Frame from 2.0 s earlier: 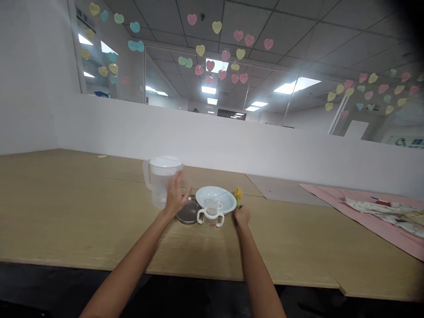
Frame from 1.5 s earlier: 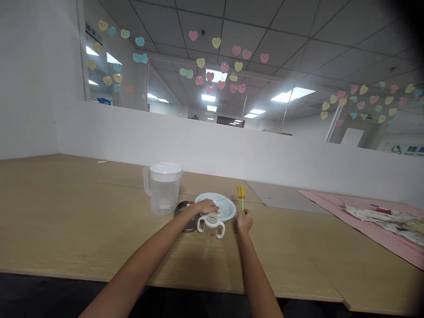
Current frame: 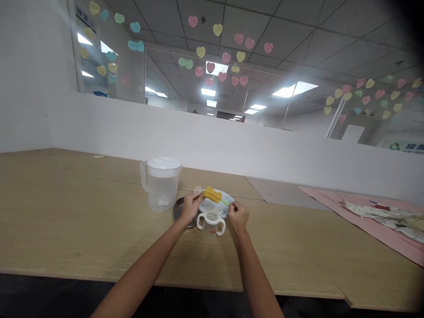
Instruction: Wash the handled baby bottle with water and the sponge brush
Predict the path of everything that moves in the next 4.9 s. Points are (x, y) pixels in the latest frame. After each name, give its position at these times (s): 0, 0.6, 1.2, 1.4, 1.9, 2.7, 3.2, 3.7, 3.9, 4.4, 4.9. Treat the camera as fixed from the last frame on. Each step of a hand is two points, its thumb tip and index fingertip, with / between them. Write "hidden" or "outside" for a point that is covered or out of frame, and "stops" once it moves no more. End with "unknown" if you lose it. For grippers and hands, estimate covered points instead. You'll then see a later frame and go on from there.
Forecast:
yellow sponge brush with green handle: (219, 198) (231, 185) (233, 187) (231, 187) (226, 197) (228, 197) (227, 194) (230, 195) (231, 195) (233, 204) (229, 202)
silicone nipple with weighted straw: (198, 191) (190, 193) hidden hidden hidden hidden hidden hidden hidden hidden hidden
white screw collar ring: hidden hidden hidden hidden hidden (204, 193) (205, 193) (207, 194) (192, 191) hidden hidden
left hand: (204, 195)/(205, 197) (191, 196)/(190, 202) (193, 200)/(191, 202) (206, 202)/(207, 203) (209, 206)/(209, 204) (206, 200)/(204, 190) (206, 199)/(207, 189) (206, 197)/(208, 187) (193, 195)/(196, 184) (186, 206)/(191, 193) (198, 200)/(203, 198)
right hand: (233, 207)/(229, 210) (235, 201)/(236, 195) (241, 200)/(246, 199) (241, 200)/(244, 199) (239, 200)/(240, 198) (244, 198)/(244, 200) (246, 195)/(243, 199) unknown

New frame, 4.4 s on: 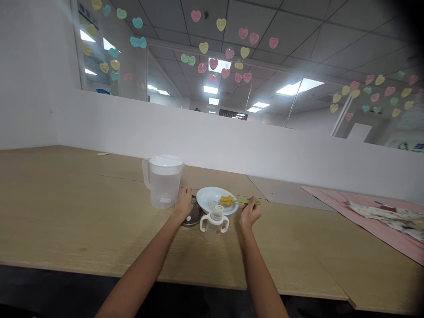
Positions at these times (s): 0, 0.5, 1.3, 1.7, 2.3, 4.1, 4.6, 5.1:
yellow sponge brush with green handle: (235, 202) (231, 200) (231, 201) (233, 201) hidden (224, 197) (225, 198) (232, 195)
clear dome bottle cap: hidden (201, 194) (192, 195) (187, 204) hidden (186, 203) stops
left hand: (188, 203)/(192, 191) (200, 198)/(205, 196) (197, 195)/(195, 193) (191, 209)/(191, 203) (202, 208)/(204, 201) (189, 209)/(187, 208) (187, 206)/(189, 204) (222, 227)/(219, 209)
right hand: (256, 197)/(248, 200) (245, 196)/(239, 200) (256, 196)/(247, 201) (257, 198)/(247, 201) unknown

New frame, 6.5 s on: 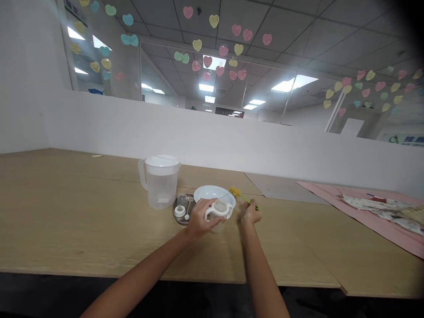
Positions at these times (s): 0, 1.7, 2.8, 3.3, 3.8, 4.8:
clear baby bottle with white handles: (218, 215) (220, 225) stops
silicone nipple with weighted straw: (189, 203) hidden (210, 200) (208, 201) (207, 202) (226, 193)
thin wire straw brush: hidden (223, 204) (229, 197) hidden hidden (234, 196)
left hand: (221, 218)/(218, 202) (192, 201)/(192, 207) (211, 201)/(214, 201) (210, 203)/(211, 200) (210, 202)/(210, 201) (225, 193)/(228, 194)
right hand: (251, 198)/(246, 200) (238, 199)/(237, 196) (248, 194)/(250, 196) unknown

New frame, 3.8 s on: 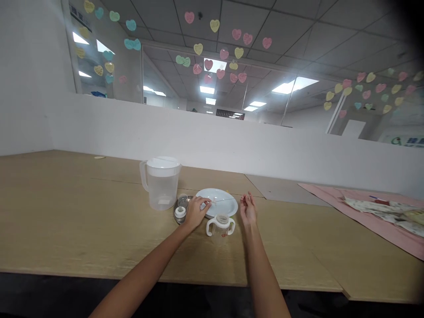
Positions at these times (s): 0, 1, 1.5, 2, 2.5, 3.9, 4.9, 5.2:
silicone nipple with weighted straw: (208, 203) (227, 194) (230, 194) (218, 191) (216, 206) (219, 191) (224, 216) (224, 216)
white screw collar ring: (180, 212) (180, 212) (180, 212) (180, 212) (180, 212) (180, 212) (180, 212) (190, 205)
thin wire straw brush: hidden (234, 197) (239, 197) hidden hidden hidden (221, 205) (221, 205)
left hand: (210, 204)/(211, 203) (226, 195)/(228, 195) (228, 194)/(231, 197) (216, 190)/(218, 189) (212, 209)/(215, 210) (220, 192)/(224, 196) (202, 204)/(205, 203) (186, 206)/(185, 203)

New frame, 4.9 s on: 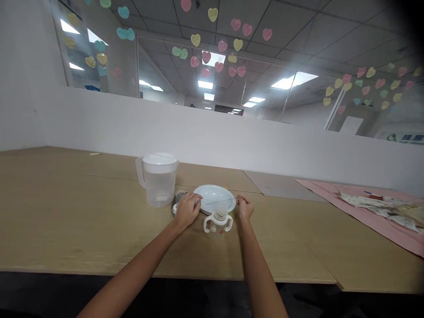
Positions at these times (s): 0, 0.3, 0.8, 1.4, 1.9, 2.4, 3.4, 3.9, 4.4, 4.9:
silicone nipple with weighted straw: (221, 213) (221, 213) (221, 213) (221, 213) (228, 211) (235, 208) (227, 209) (225, 208) stops
white screw collar ring: (176, 208) (185, 201) (202, 190) (237, 197) (236, 195) (227, 210) (220, 210) (218, 210) (216, 209) (215, 211)
left hand: (199, 200)/(203, 200) (183, 203)/(183, 199) (204, 189)/(205, 188) (233, 195)/(238, 194) (233, 199)/(237, 201) (225, 217)/(232, 218) (214, 215)/(214, 212) (216, 216)/(213, 202) (215, 217)/(216, 202) (218, 218)/(219, 206)
right hand: (239, 197)/(239, 196) (237, 198)/(235, 197) (236, 193)/(236, 190) (230, 197)/(236, 191) (235, 197)/(240, 191) (229, 212)/(232, 207) (220, 213)/(226, 204) (220, 214)/(223, 204) (221, 213)/(223, 202) (223, 214)/(222, 206)

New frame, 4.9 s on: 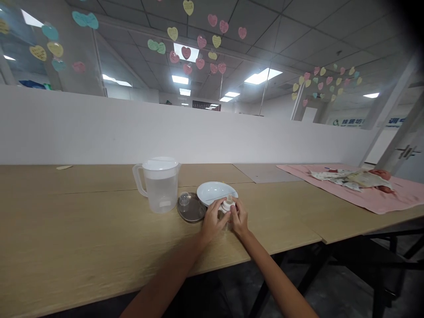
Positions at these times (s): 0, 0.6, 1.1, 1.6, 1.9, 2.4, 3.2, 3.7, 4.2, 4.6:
clear dome bottle cap: (184, 201) (184, 201) (184, 201) (184, 201) (184, 201) (184, 201) (206, 199) (226, 197) (228, 202) (226, 203)
left hand: (229, 211)/(228, 200) (223, 207)/(223, 201) (228, 210)/(229, 203) (225, 210)/(223, 197) (225, 210)/(222, 195) (224, 210)/(223, 197) (188, 203)/(187, 197) (218, 202)/(216, 190) (227, 211)/(225, 195) (227, 210)/(224, 193)

